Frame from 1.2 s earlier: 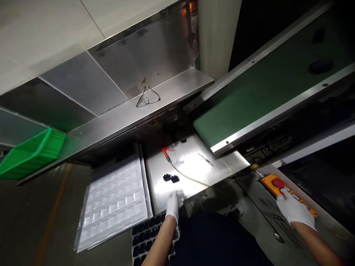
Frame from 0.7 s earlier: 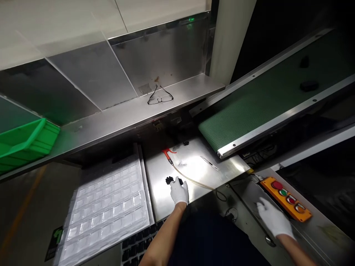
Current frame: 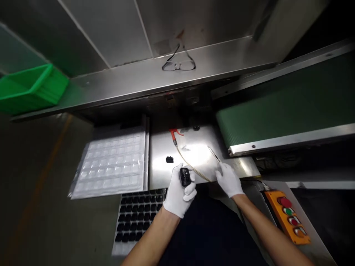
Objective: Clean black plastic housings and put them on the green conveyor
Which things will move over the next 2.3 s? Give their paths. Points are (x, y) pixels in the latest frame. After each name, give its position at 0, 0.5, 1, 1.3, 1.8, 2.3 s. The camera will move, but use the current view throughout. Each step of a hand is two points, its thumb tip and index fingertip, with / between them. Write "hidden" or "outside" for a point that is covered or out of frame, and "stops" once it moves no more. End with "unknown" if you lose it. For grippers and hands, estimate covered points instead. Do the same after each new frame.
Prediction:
black plastic housing: (185, 177) (187, 183) (171, 174) (169, 171) (171, 170) hidden
left hand: (182, 162)/(192, 169) (184, 174)/(190, 176) (164, 157)/(176, 165) (163, 155)/(173, 164) (168, 157)/(175, 164) unknown
right hand: (219, 171)/(219, 164) (218, 161)/(218, 159) (216, 161)/(216, 158) stops

